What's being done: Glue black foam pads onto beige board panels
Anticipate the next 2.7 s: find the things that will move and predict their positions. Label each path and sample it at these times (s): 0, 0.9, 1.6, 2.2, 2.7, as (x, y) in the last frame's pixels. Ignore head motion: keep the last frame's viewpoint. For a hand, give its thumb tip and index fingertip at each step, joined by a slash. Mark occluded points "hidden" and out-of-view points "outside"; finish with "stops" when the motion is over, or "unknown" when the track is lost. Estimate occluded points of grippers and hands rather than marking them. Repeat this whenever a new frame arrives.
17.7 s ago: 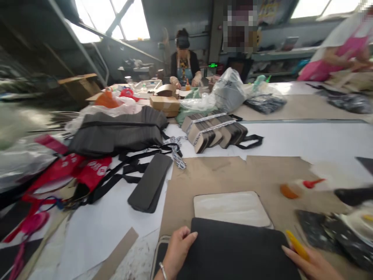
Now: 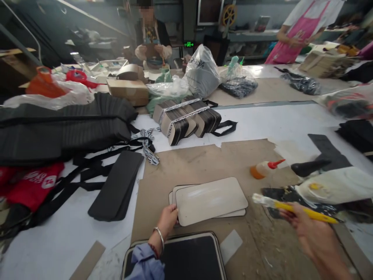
yellow-handled glue brush: (293, 208) (253, 194) (199, 222) (248, 195) (217, 216)
beige board panel: (211, 201) (208, 204) (204, 206) stops
right hand: (295, 202)/(283, 200) (252, 192)/(250, 192) (199, 221)/(197, 219) (245, 191)/(244, 193) (216, 213)/(216, 212)

